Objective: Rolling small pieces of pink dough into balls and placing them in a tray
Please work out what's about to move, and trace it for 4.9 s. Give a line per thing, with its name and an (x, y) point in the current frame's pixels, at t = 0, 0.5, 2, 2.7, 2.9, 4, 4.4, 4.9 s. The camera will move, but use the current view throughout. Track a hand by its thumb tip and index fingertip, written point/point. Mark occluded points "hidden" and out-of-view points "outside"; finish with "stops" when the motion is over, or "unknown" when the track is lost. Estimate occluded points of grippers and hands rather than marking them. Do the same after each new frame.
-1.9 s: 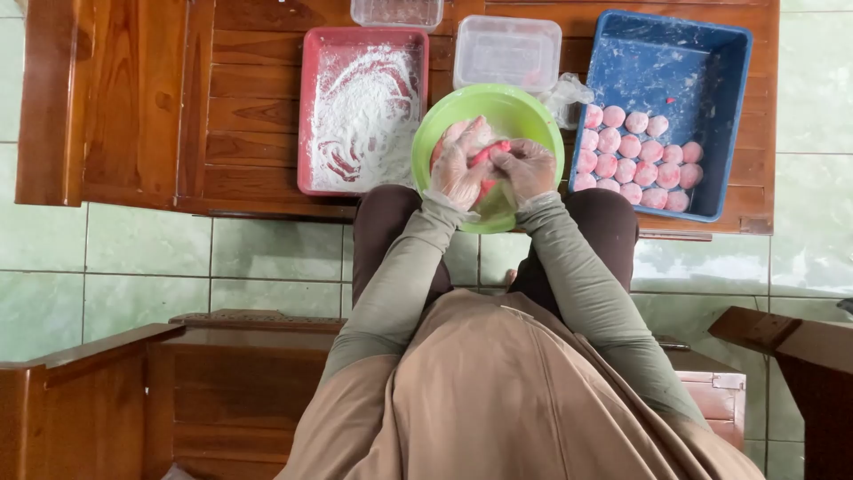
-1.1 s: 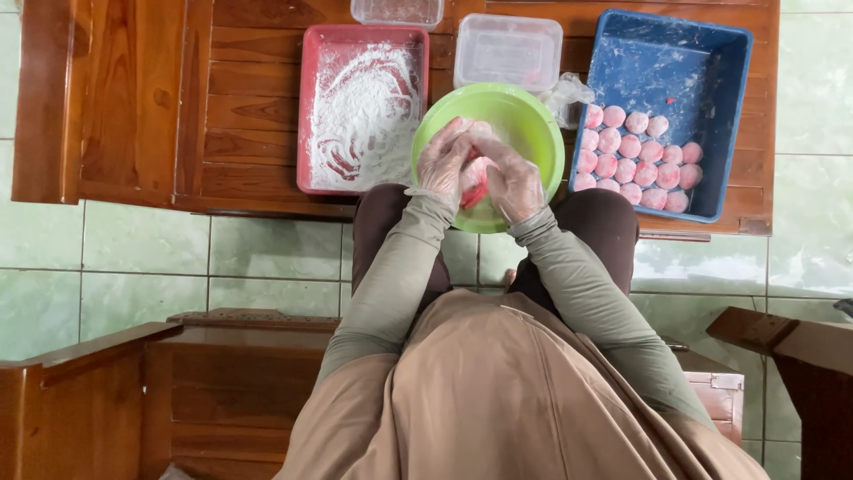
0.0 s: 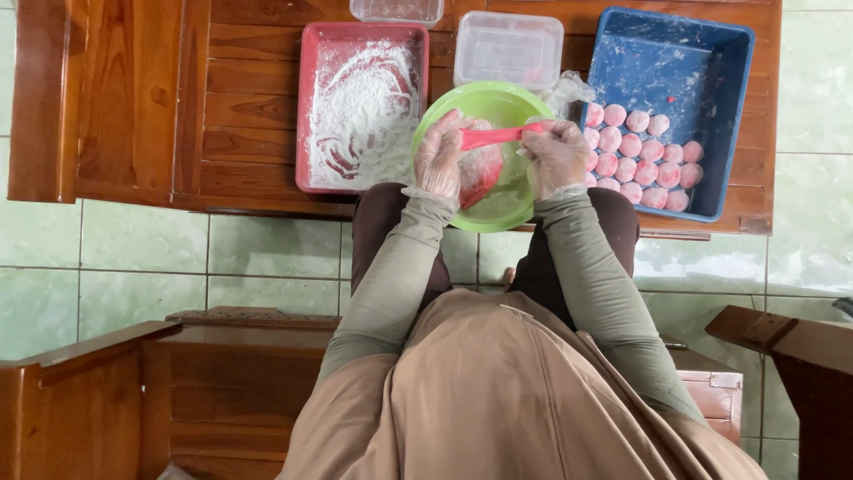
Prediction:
small piece of pink dough: (498, 135) (477, 136) (503, 141) (499, 157) (511, 160) (486, 153) stops
left hand: (460, 133)/(454, 110) (466, 135)/(457, 109) (495, 140)/(483, 136) (512, 156)/(510, 148) (515, 176)/(511, 176) (483, 138)/(484, 135) (491, 150)/(481, 143) (463, 122)/(467, 113)
right hand: (519, 133)/(539, 127) (505, 145)/(522, 117) (512, 140)/(521, 139) (490, 159)/(498, 149) (512, 137)/(521, 140) (491, 149)/(506, 121) (479, 157)/(493, 145) (515, 139)/(507, 140)

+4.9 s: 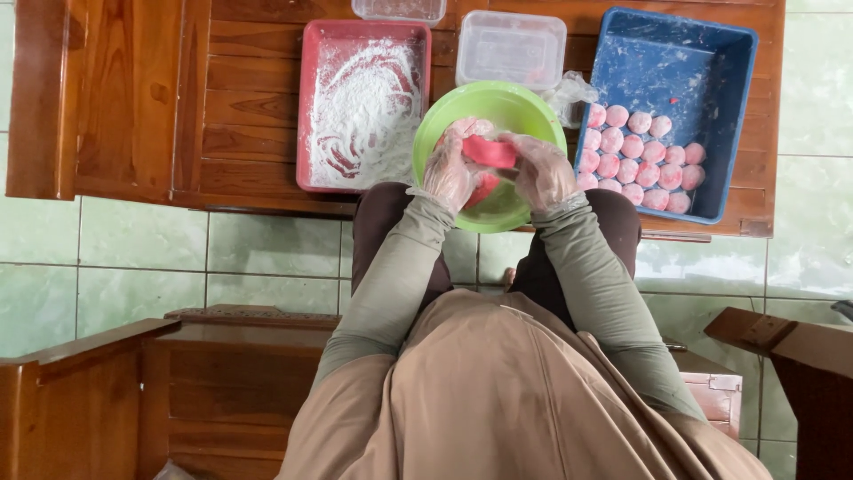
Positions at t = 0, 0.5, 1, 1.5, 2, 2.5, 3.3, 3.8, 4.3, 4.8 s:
small piece of pink dough: (489, 152) (504, 167) (501, 173) (494, 160) (498, 149) (488, 159) (482, 153) (491, 155) stops
left hand: (465, 120)/(468, 111) (527, 175)/(519, 152) (507, 162)/(505, 164) (485, 145)/(483, 157) (494, 131)/(490, 137) (490, 147)/(483, 150) (487, 137)/(488, 146) (482, 140)/(483, 125) (494, 140)/(490, 135) (491, 141)/(491, 136)
right hand: (517, 137)/(508, 138) (508, 150)/(515, 148) (502, 145)/(507, 159) (503, 144)/(510, 152) (510, 149)/(518, 136) (496, 158)/(497, 120) (479, 167)/(488, 134) (491, 151)/(500, 143) (496, 147)/(505, 149) (512, 135)/(504, 146)

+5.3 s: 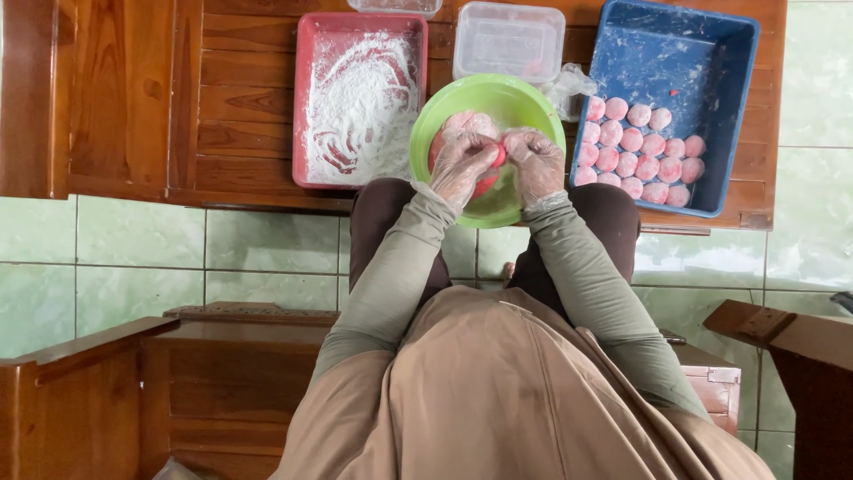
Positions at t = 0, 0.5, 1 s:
left hand: (500, 148)/(497, 143) (468, 137)/(502, 119) (509, 159)/(517, 121)
right hand: (505, 138)/(505, 140) (534, 136)/(528, 105) (493, 159)/(496, 124)

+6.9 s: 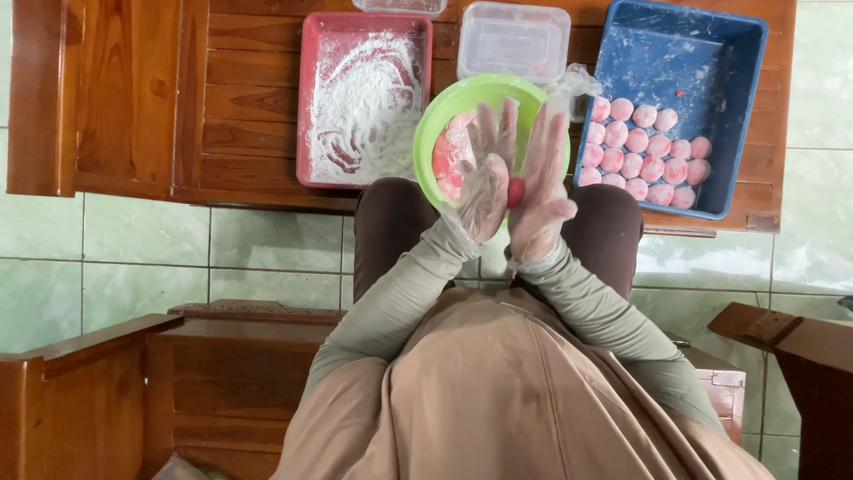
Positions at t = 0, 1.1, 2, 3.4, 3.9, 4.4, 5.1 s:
small piece of pink dough: (514, 192) (509, 195) (505, 188) (534, 200) (532, 197) (519, 206) (506, 204)
left hand: (506, 145)/(507, 101) (489, 130)/(495, 94) (494, 149)/(510, 125) (489, 182)/(516, 122) (459, 146)/(499, 114) (486, 127)/(498, 101) (478, 148)/(545, 140)
right hand: (575, 207)/(560, 115) (537, 223)/(538, 133) (611, 197)/(564, 100) (595, 187)/(601, 101) (598, 187)/(602, 92) (567, 224)/(572, 124) (620, 181)/(579, 81)

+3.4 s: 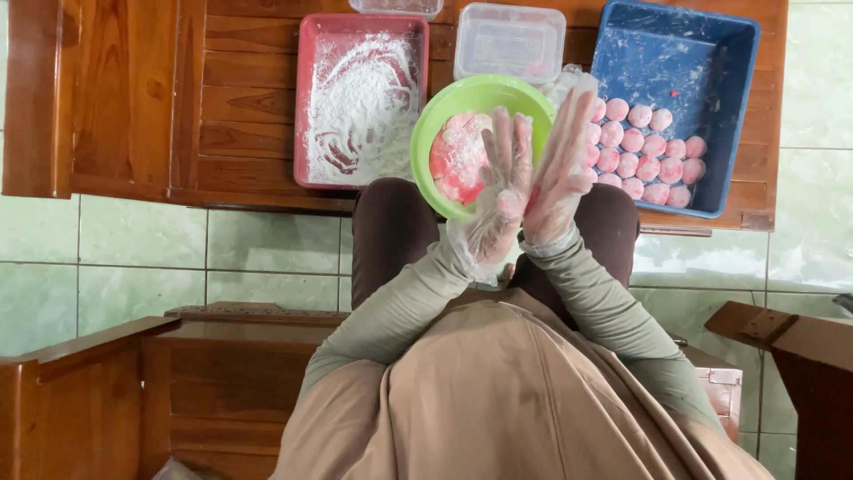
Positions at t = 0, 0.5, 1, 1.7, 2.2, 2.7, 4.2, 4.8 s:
small piece of pink dough: (530, 200) (529, 197) (515, 205) (503, 204) (503, 205) (516, 202) (369, 158) (361, 156)
left hand: (486, 183)/(512, 123) (455, 147)/(495, 115) (482, 128)/(493, 102) (475, 149)/(541, 141) (480, 154)/(526, 117) (468, 146)/(495, 103) (373, 124)/(365, 97) (380, 160)/(359, 136)
right hand: (590, 187)/(595, 102) (593, 186)/(596, 93) (563, 223)/(567, 124) (614, 180)/(573, 82) (519, 214)/(519, 131) (537, 219)/(546, 132) (619, 154)/(577, 117) (584, 144)/(555, 130)

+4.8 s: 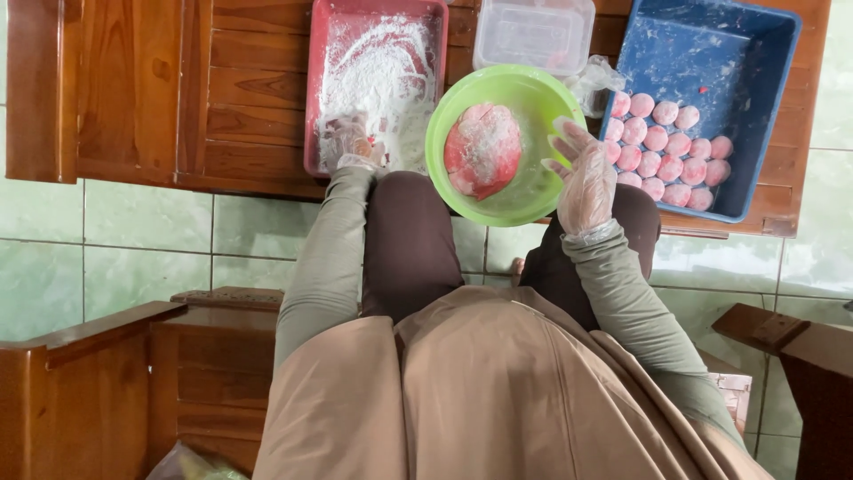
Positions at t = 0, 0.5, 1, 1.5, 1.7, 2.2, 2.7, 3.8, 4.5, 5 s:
small piece of pink dough: (368, 143) (377, 136) (378, 134) (380, 132) (378, 130) (372, 124) (384, 117) (670, 116) (693, 122) (707, 126)
left hand: (387, 148)/(366, 122) (385, 135)/(378, 127) (384, 130)/(375, 143) (393, 135)/(379, 129) (384, 126)/(378, 129) (388, 136)/(372, 129) (400, 129)/(383, 117) (484, 133)/(475, 138) (472, 136)/(462, 148) (471, 140)/(460, 148)
right hand: (603, 142)/(572, 126) (596, 142)/(570, 126) (578, 143)/(562, 129) (567, 145)/(559, 129) (564, 144)/(557, 130) (556, 146)/(554, 131) (494, 173)/(501, 147) (660, 102)/(671, 84) (708, 125)/(704, 117) (719, 122)/(714, 122)

